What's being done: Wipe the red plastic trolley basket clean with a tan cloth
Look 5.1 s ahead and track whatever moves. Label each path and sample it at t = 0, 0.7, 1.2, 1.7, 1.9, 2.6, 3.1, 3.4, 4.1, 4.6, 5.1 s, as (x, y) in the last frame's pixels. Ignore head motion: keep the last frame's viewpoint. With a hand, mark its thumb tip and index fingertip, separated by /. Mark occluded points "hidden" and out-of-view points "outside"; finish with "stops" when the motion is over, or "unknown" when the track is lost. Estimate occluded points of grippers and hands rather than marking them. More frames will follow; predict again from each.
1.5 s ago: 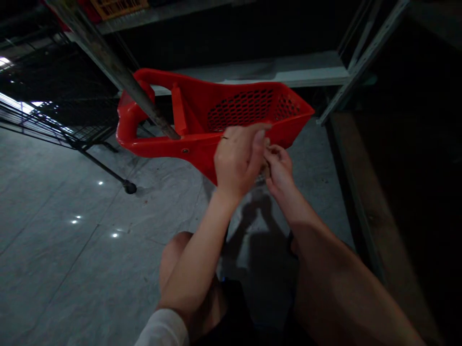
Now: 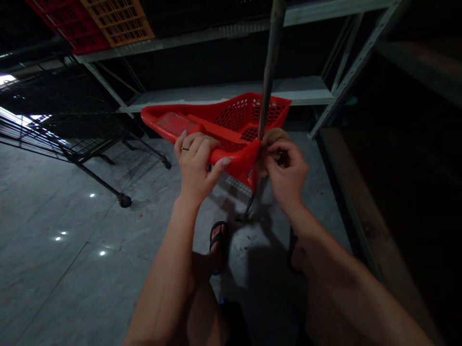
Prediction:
red plastic shopping trolley: (232, 135) (254, 143) (252, 121) (264, 132) (266, 110) (264, 136) (276, 114) (266, 129) (267, 129) (253, 113) (261, 106)
tan cloth: (273, 146) (331, 120) (307, 121) (310, 120) (288, 108) (343, 125) (280, 110) (312, 119) (315, 106) (269, 143) (280, 134)
left hand: (229, 155)/(222, 147) (211, 127)/(212, 142) (245, 127)/(242, 137) (253, 130)/(246, 144) (247, 131)/(245, 143) (233, 134)/(231, 141) (248, 130)/(244, 145) (244, 136)/(240, 145) (242, 131)/(239, 135) (276, 170)/(264, 131) (275, 150)/(261, 138)
right hand: (264, 150)/(269, 150) (350, 124)/(332, 126) (265, 155)/(245, 128) (312, 120)/(305, 108) (273, 130)/(261, 120) (360, 129)/(340, 115) (251, 144)/(239, 131) (298, 139)/(282, 126) (291, 137)/(276, 110) (275, 127)/(263, 99) (323, 108)/(290, 105)

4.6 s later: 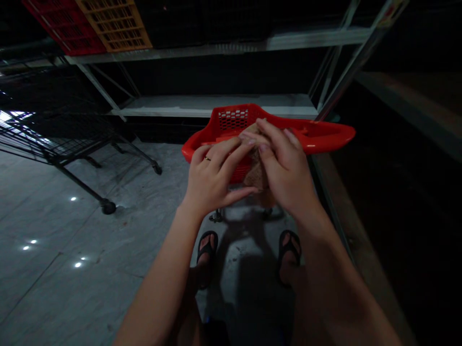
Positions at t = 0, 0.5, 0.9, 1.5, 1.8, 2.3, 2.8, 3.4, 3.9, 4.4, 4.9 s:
red plastic shopping trolley: (240, 130) (247, 124) (260, 122) (251, 143) (254, 131) (245, 148) (249, 143) (277, 144) (291, 144) (295, 149) (280, 152)
tan cloth: (255, 159) (265, 150) (258, 142) (197, 152) (254, 138) (202, 150) (234, 150) (243, 154) (320, 180) (260, 163) (264, 158)
left hand: (260, 185)/(250, 147) (260, 165)/(247, 153) (260, 161)/(269, 133) (197, 155)/(197, 141) (260, 158)/(268, 138) (199, 162)/(202, 146) (228, 161)/(239, 144) (237, 153)/(247, 140) (310, 186)/(332, 172) (251, 161)/(260, 149) (255, 166)/(264, 151)
right hand: (260, 145)/(249, 118) (302, 131)/(274, 124) (280, 144)/(272, 131) (293, 141)/(287, 124) (280, 147)/(277, 130) (275, 151)/(265, 133) (275, 148)/(262, 133) (313, 146)/(287, 160) (364, 152)/(344, 173) (342, 158)/(326, 178) (369, 144)/(340, 166)

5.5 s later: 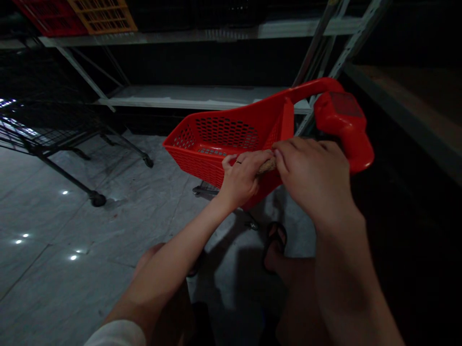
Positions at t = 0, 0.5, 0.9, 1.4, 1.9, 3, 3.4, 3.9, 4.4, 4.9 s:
red plastic shopping trolley: (249, 144) (252, 147) (250, 143) (258, 148) (259, 147) (261, 152) (260, 145) (255, 144) (264, 135) (266, 131)
tan cloth: (266, 164) (205, 159) (266, 159) (211, 163) (204, 156) (194, 167) (207, 161) (228, 176) (215, 182) (247, 181)
left hand: (252, 170)/(269, 156) (200, 161)/(204, 148) (259, 171)/(269, 154) (202, 169)/(210, 155) (199, 162)/(207, 151) (188, 171)/(196, 159) (203, 164)/(210, 157) (218, 178)/(226, 169) (206, 180)/(213, 177) (241, 187)/(247, 180)
right hand: (283, 150)/(283, 153) (281, 152)/(287, 161) (287, 150)/(292, 162) (300, 148)/(303, 158) (305, 146)/(306, 154) (295, 150)/(295, 160) (237, 157)/(243, 163) (240, 164)/(247, 172) (270, 150)/(269, 158) (252, 163)/(255, 173)

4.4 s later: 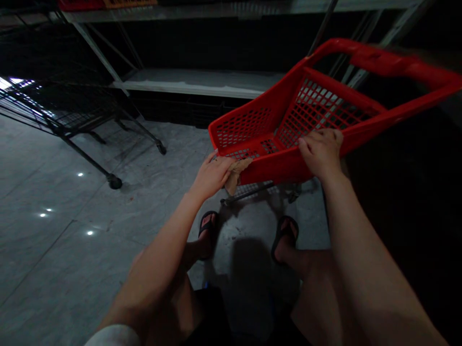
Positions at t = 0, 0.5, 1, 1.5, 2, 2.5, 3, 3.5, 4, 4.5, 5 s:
red plastic shopping trolley: (292, 125) (297, 121) (288, 140) (295, 125) (291, 122) (287, 121) (289, 119) (292, 124) (286, 122) (273, 122) (265, 116)
tan cloth: (237, 172) (272, 173) (240, 161) (275, 168) (322, 179) (260, 168) (293, 172) (311, 177) (257, 166) (281, 176) (266, 175)
left hand: (228, 170)/(235, 167) (265, 178)/(271, 171) (236, 161)/(244, 157) (269, 172)/(275, 166) (313, 180)/(315, 174) (254, 167)/(263, 160) (287, 172)/(288, 168) (299, 174)/(302, 173) (251, 160)/(254, 160) (274, 170)/(273, 170) (255, 170)/(272, 167)
right hand: (298, 142)/(295, 150) (278, 155)/(278, 166) (299, 156)/(289, 165) (319, 141)/(302, 148) (316, 153)/(308, 160) (307, 153)/(295, 158) (303, 151)/(293, 157) (310, 154)/(300, 162) (301, 150)/(294, 159) (297, 158)/(295, 168) (304, 159)/(310, 169)

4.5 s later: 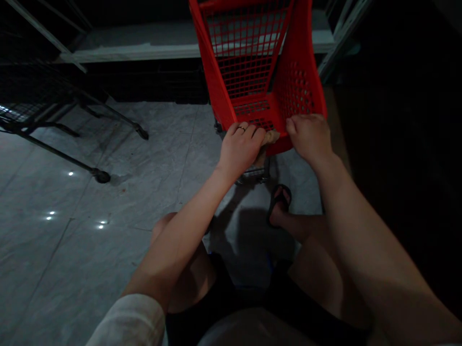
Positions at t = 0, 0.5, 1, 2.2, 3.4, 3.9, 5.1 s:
red plastic shopping trolley: (256, 77) (245, 71) (240, 72) (216, 92) (219, 90) (216, 96) (200, 101)
tan cloth: (268, 142) (252, 144) (265, 149) (302, 168) (246, 125) (206, 133) (165, 131)
left hand: (260, 137)/(259, 138) (239, 140)/(258, 133) (257, 139)/(268, 138) (304, 157)/(300, 148) (238, 116)/(244, 109) (198, 118)/(205, 104) (153, 115)/(157, 105)
right hand: (286, 120)/(284, 132) (293, 120)/(300, 131) (272, 133)/(272, 145) (289, 132)/(289, 142) (282, 117)/(281, 127) (310, 109)/(298, 129) (281, 122)/(280, 138)

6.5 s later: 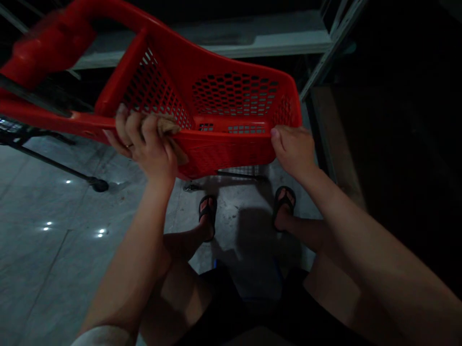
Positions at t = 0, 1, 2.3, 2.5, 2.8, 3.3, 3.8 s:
red plastic shopping trolley: (195, 111) (188, 105) (183, 107) (185, 109) (184, 108) stops
tan cloth: (172, 136) (234, 138) (164, 130) (202, 147) (220, 150) (223, 148) (245, 140)
left hand: (158, 131)/(153, 117) (212, 150)/(232, 135) (176, 142)/(175, 139) (216, 156)/(220, 153) (225, 163)/(232, 163) (227, 153)/(229, 143) (188, 133)/(198, 123)
right hand: (272, 130)/(268, 142) (271, 129)/(269, 145) (267, 132)/(267, 142) (268, 131)/(265, 144) (268, 132)/(263, 137) (227, 163)/(216, 138) (259, 137)/(256, 135)

